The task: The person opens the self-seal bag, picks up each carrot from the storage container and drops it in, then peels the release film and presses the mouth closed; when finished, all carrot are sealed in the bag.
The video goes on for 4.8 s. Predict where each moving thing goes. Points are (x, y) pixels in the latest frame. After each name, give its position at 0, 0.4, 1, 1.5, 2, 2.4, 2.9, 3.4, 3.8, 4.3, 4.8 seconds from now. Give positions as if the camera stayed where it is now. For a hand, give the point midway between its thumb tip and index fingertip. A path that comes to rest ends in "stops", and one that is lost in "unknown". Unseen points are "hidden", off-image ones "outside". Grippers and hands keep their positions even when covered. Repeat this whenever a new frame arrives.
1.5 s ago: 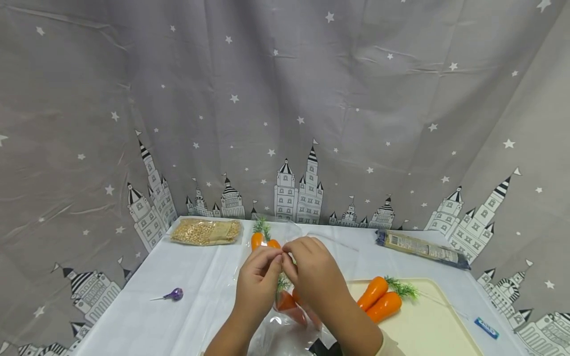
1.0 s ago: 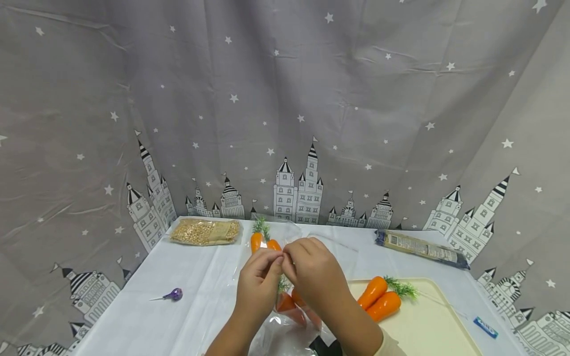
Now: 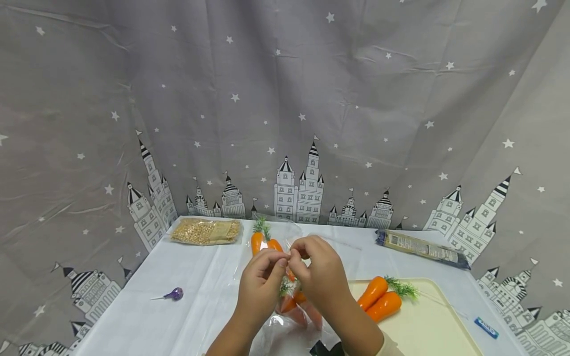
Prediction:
thin translucent release film strip: (295, 256) (297, 252) (308, 247) (316, 243) (323, 241) (330, 241) (339, 243) (351, 245) (365, 245) (385, 245) (407, 244)
left hand: (278, 258) (275, 257) (271, 254) (270, 253) (269, 253) stops
right hand: (284, 252) (295, 244) (309, 237) (322, 226) (338, 218) (353, 214) (376, 215) (400, 216) (415, 217) (439, 220) (462, 223)

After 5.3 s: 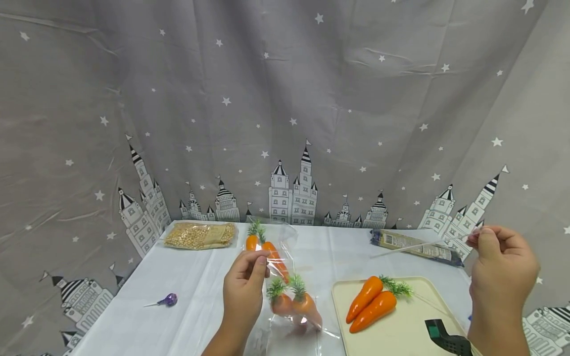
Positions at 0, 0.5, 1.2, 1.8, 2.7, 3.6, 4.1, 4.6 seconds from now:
thin translucent release film strip: (419, 245) (449, 266) (451, 286) (447, 281) hidden hidden hidden hidden
right hand: (470, 226) (447, 240) (449, 258) (446, 250) (402, 244) (332, 265) stops

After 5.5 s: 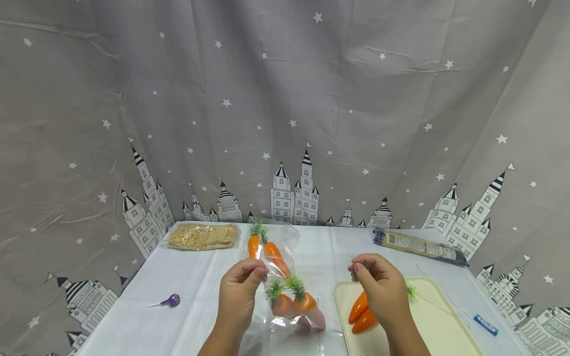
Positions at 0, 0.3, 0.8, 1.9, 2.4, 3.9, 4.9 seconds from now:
left hand: (256, 266) (254, 264) (258, 267) (257, 267) (259, 264) (261, 268) (265, 274)
right hand: (343, 262) (343, 262) (346, 262) (350, 269) (345, 271) (327, 261) (262, 275)

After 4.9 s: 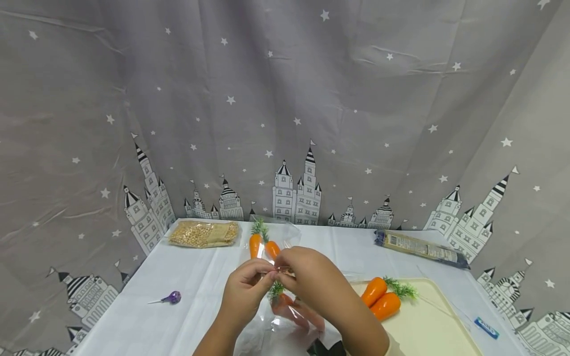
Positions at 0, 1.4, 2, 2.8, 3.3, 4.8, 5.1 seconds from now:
clear self-seal bag with two toy carrots: (292, 310) (290, 307) (291, 307) (296, 304) (296, 301) (311, 262) (318, 247)
left hand: (267, 273) (256, 269) (257, 270) (277, 301) (276, 302) (290, 259) (294, 238)
right hand: (265, 274) (314, 282) (327, 276) (335, 268) (325, 285) (311, 285) (316, 265)

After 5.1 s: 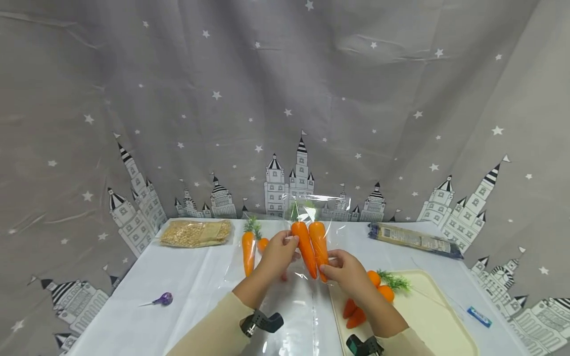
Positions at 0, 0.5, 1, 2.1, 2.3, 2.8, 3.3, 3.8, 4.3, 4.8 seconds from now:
left hand: (286, 234) (290, 231) (294, 242) (297, 245) (297, 263) (289, 296) (288, 303) (288, 305) (288, 301) (286, 292)
right hand: (309, 261) (314, 255) (314, 264) (323, 258) (322, 265) (302, 289) (298, 299) (297, 302) (295, 310) (294, 316)

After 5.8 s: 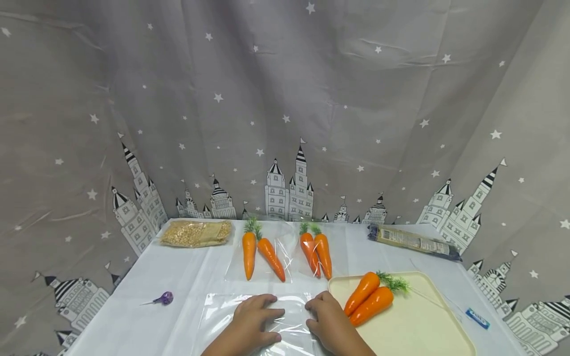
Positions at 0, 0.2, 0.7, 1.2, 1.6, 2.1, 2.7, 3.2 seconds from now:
empty clear self-seal bag: (284, 332) (283, 333) (275, 333) stops
left hand: (274, 324) (272, 321) (266, 308) stops
right hand: (294, 315) (294, 316) (295, 316) (295, 315) (302, 306) (345, 288) (374, 290) (373, 296)

